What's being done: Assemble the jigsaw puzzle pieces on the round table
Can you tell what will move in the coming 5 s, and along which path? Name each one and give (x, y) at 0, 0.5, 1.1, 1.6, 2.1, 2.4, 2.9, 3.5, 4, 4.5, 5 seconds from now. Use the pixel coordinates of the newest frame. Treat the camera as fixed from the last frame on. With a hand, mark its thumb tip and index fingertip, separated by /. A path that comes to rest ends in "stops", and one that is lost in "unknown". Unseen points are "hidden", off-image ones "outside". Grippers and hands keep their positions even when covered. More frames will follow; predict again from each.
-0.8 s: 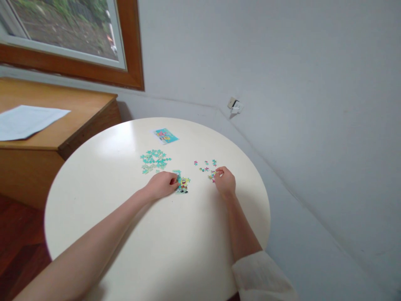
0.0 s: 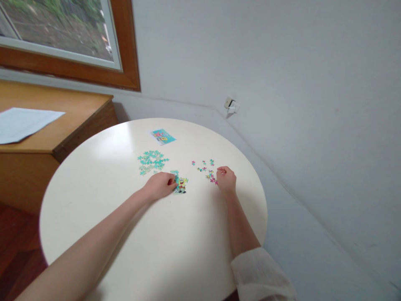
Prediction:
right hand: (221, 173)/(217, 170) (213, 173)/(208, 172) (207, 176)/(202, 171) (202, 175)/(199, 172) (201, 175)/(200, 173) (201, 175)/(200, 174) (201, 175)/(200, 173) (201, 175)/(200, 174) (201, 175)/(199, 175) (200, 175)/(198, 172) (201, 174)/(197, 171)

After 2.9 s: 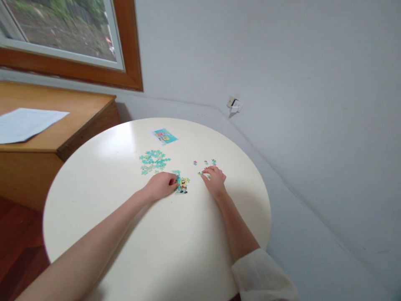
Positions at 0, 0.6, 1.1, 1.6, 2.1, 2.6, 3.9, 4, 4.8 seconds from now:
right hand: (203, 175)/(202, 173) (203, 175)/(202, 174) (203, 175)/(201, 175) (202, 175)/(200, 172) (203, 174)/(199, 171) (202, 171)/(202, 171) (205, 166)/(206, 169) (205, 167)/(205, 168) (194, 172)/(195, 172)

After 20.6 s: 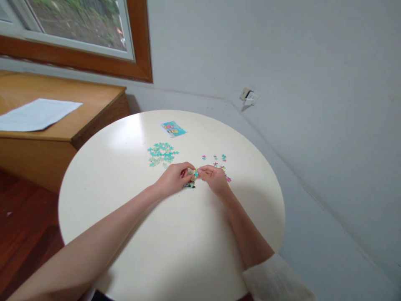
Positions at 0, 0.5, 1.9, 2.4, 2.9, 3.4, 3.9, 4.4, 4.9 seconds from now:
left hand: (194, 176)/(195, 172) (194, 176)/(195, 172) (193, 174)/(193, 173) (191, 175)/(191, 177) (190, 175)/(191, 178) (188, 177)/(189, 181) stops

